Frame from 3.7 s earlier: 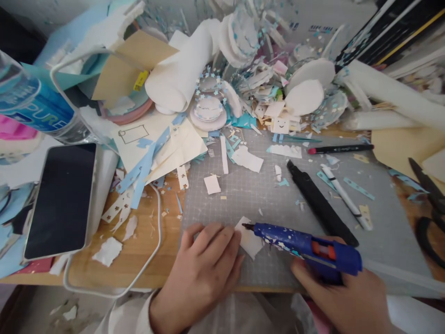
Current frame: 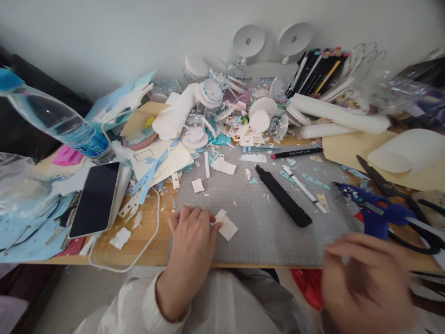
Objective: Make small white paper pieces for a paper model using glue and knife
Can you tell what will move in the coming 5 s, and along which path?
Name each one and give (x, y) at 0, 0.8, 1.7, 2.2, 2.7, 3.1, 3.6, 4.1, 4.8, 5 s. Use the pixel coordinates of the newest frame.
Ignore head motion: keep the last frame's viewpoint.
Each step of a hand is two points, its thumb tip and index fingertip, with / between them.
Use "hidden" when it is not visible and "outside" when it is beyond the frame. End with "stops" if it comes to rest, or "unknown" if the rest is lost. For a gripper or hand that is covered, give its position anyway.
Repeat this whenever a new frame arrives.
white tissue piece with yellowish center: (226, 225) (222, 224) (219, 207) (217, 208) (214, 214) (216, 215) (220, 214) (221, 217) (220, 207) (221, 204)
left hand: (215, 221)/(212, 226) (206, 237)/(217, 233) (222, 198)/(218, 207) (218, 201)/(216, 208) (220, 206)/(214, 216) (221, 205)/(219, 217) (221, 211)/(224, 216) (221, 217)/(226, 217) (216, 199)/(220, 205) (217, 194)/(219, 205)
right hand: (309, 239)/(308, 239) (225, 208)/(224, 211) (225, 194)/(229, 202) (223, 197)/(224, 199) (226, 206)/(224, 207) (224, 205)/(224, 205) (223, 205)/(227, 201) (224, 209)/(227, 205) (224, 194)/(229, 205) (222, 192)/(229, 212)

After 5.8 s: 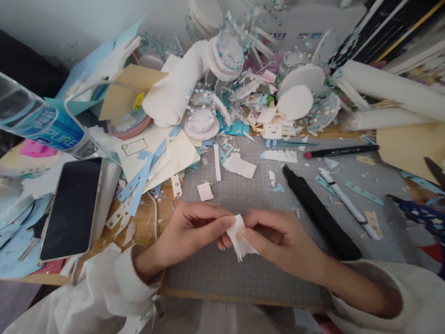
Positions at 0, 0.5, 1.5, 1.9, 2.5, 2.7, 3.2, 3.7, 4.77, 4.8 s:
white tissue piece with yellowish center: (241, 237) (238, 245) (240, 231) (244, 221) (240, 230) (241, 231) (241, 235) (241, 248) (240, 233) (240, 232)
left hand: (238, 221)/(242, 236) (243, 228)/(238, 234) (235, 222)/(235, 225) (239, 231)/(239, 230) (238, 227)/(236, 224) (237, 225)/(240, 223) (235, 226)/(239, 220) (232, 234)/(239, 237) (239, 230)/(237, 235) (238, 230)/(237, 234)
right hand: (238, 231)/(245, 246) (238, 237)/(251, 250) (254, 218)/(256, 235) (246, 226)/(249, 227) (244, 225)/(251, 225) (243, 224)/(251, 224) (247, 226)/(250, 227) (253, 238)/(248, 244) (255, 224)/(247, 242) (256, 224)/(247, 238)

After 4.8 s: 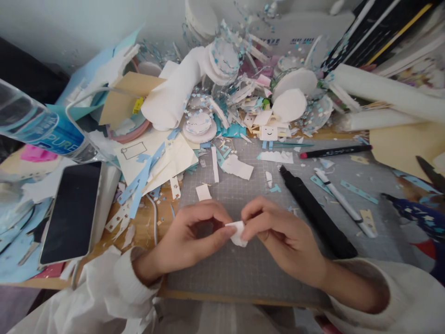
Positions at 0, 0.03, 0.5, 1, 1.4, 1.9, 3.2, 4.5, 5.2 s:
white tissue piece with yellowish center: (237, 233) (237, 232) (238, 228) (244, 243) (239, 223) (233, 218) (239, 250) (239, 250) (258, 280)
small white paper square: (204, 192) (204, 192) (204, 192) (204, 192) (204, 192) (204, 192) (203, 198) (255, 289) (271, 236)
left hand: (236, 230)/(234, 235) (236, 230)/(235, 234) (236, 234)/(240, 228) (243, 272)/(254, 228) (235, 230)/(241, 205) (233, 224)/(237, 205) (205, 229)/(214, 215) (236, 289)/(258, 288) (255, 285)/(253, 289)
right hand: (252, 224)/(244, 242) (253, 223)/(244, 238) (247, 230)/(244, 233) unknown

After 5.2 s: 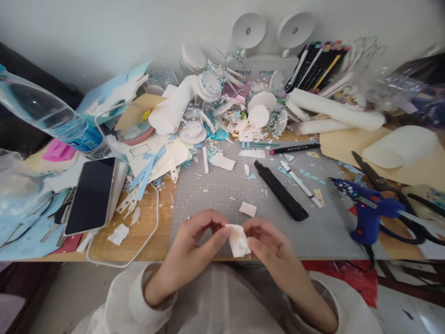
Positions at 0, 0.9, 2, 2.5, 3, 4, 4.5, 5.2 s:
blue hot glue gun: (366, 204) (366, 204) (366, 204) (379, 204) (322, 240) (282, 237) (313, 256) (286, 249)
white tissue piece with yellowish center: (238, 239) (232, 232) (226, 224) (225, 222) stops
left hand: (229, 226)/(229, 231) (225, 232)/(226, 229) (218, 229)/(226, 224) (218, 228)/(223, 219) stops

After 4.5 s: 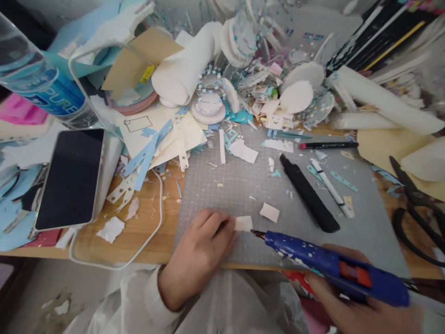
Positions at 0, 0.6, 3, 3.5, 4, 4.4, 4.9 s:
blue hot glue gun: (339, 271) (304, 257) (388, 220) (390, 218) (393, 215) stops
white tissue piece with yellowish center: (243, 224) (244, 223) (246, 226) (247, 223) (264, 227) (266, 193) (256, 189)
left hand: (235, 232)/(239, 222) (236, 233)/(241, 223) (143, 169)/(103, 140) (241, 228)/(241, 216) (254, 233)/(254, 217) (263, 201)/(267, 182) (256, 198)/(260, 179)
right hand: (310, 265)/(315, 255) (298, 256)/(294, 250) (389, 230)/(412, 221) unknown

